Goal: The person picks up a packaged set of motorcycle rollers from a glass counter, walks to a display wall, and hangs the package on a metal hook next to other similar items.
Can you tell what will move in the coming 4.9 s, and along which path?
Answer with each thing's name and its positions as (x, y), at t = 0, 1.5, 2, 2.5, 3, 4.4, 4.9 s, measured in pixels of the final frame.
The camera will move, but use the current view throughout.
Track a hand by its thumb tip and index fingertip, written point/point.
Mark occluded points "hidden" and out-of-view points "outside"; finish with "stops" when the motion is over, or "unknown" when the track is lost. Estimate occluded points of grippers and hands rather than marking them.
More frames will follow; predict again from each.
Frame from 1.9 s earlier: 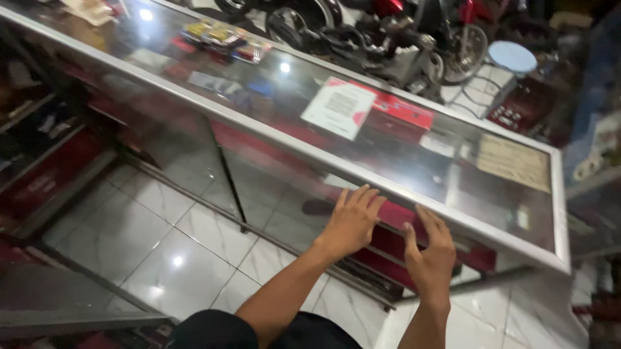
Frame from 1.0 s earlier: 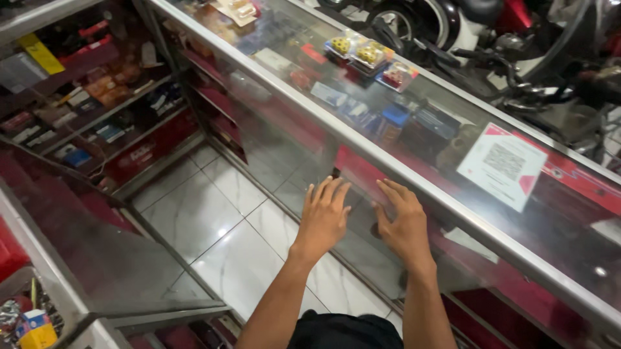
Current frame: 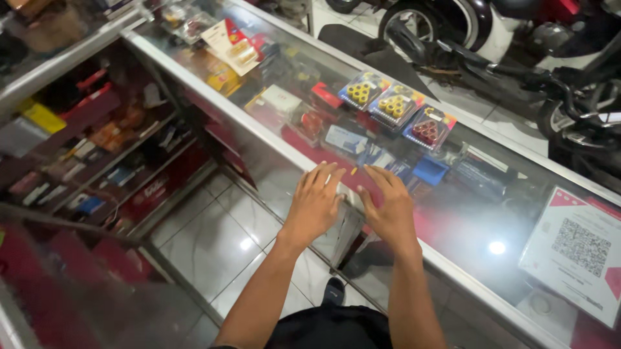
blister pack of yellow rollers: (361, 91) (366, 84) (341, 89) (333, 110) (339, 120) outside outside
left hand: (342, 196)/(343, 169) (360, 93)/(352, 85) (335, 103)/(342, 91) (329, 108)/(334, 98) (338, 96)/(342, 109) outside outside
right hand: (359, 188)/(366, 165) (341, 106)/(355, 87) (330, 110)/(344, 94) (335, 116)/(355, 97) (343, 125)/(346, 119) outside outside

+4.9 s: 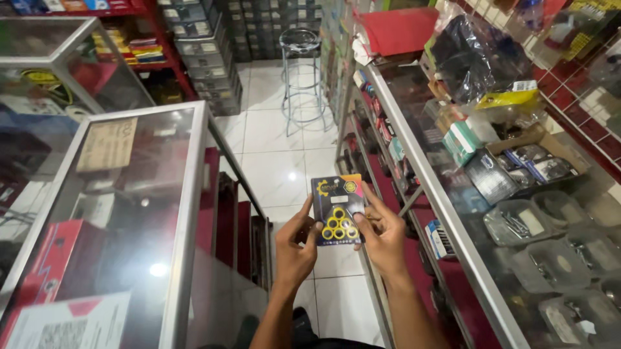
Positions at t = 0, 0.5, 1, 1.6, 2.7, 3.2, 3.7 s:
blister pack of yellow rollers: (338, 210) (314, 158) (321, 107) (346, 57) (312, 2) outside outside
left hand: (320, 226)/(311, 196) (299, 168)/(293, 145) (308, 119)/(301, 96) (333, 66)/(329, 43) outside outside outside
right hand: (354, 217)/(364, 185) (327, 164)/(340, 138) (332, 110)/(343, 88) (356, 61)/(366, 44) (310, 20)/outside (318, 10)/outside outside

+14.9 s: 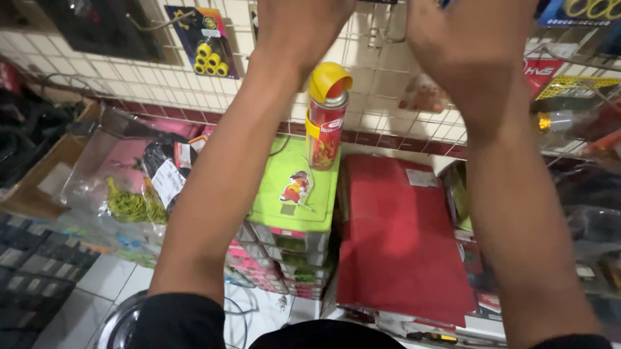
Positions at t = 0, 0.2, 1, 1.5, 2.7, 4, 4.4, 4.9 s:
right hand: (433, 7)/(433, 0) (381, 65)/(384, 24) (338, 303)/(321, 272) outside outside outside outside outside

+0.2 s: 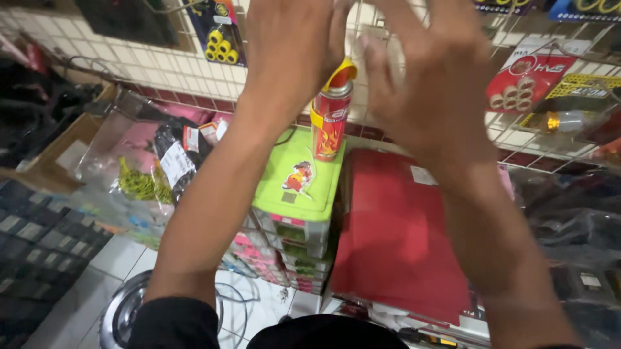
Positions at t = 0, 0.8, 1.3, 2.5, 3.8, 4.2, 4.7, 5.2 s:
left hand: (343, 12)/outside (307, 264)/(291, 235) outside outside unknown
right hand: (379, 51)/(381, 9) (328, 286)/(313, 254) outside outside outside unknown

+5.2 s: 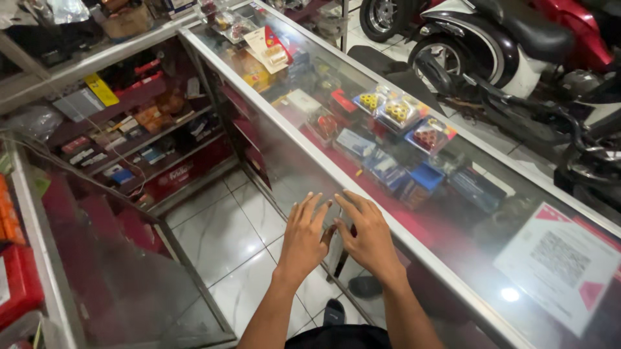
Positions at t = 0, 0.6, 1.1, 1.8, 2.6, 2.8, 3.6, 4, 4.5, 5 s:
blister pack of yellow rollers: (370, 101) (370, 101) (370, 101) (370, 101) (368, 101) (358, 109) (352, 106) (351, 105) (353, 108) (351, 103)
left hand: (331, 228)/(329, 203) (334, 168)/(337, 143) (326, 124)/(332, 101) (314, 105)/(322, 86) (373, 106)/(362, 93) (364, 107)/(360, 101) (355, 86)/(358, 100) (355, 84)/(359, 90) (343, 98)/(349, 91) (340, 108)/(348, 102)
right hand: (337, 223)/(338, 196) (342, 166)/(347, 146) (333, 124)/(341, 106) (323, 108)/(332, 92) (344, 113)/(363, 95) (337, 114)/(347, 101) (365, 104)/(368, 101) (365, 106)/(373, 100) (358, 122)/(380, 110) (359, 103)/(371, 79)

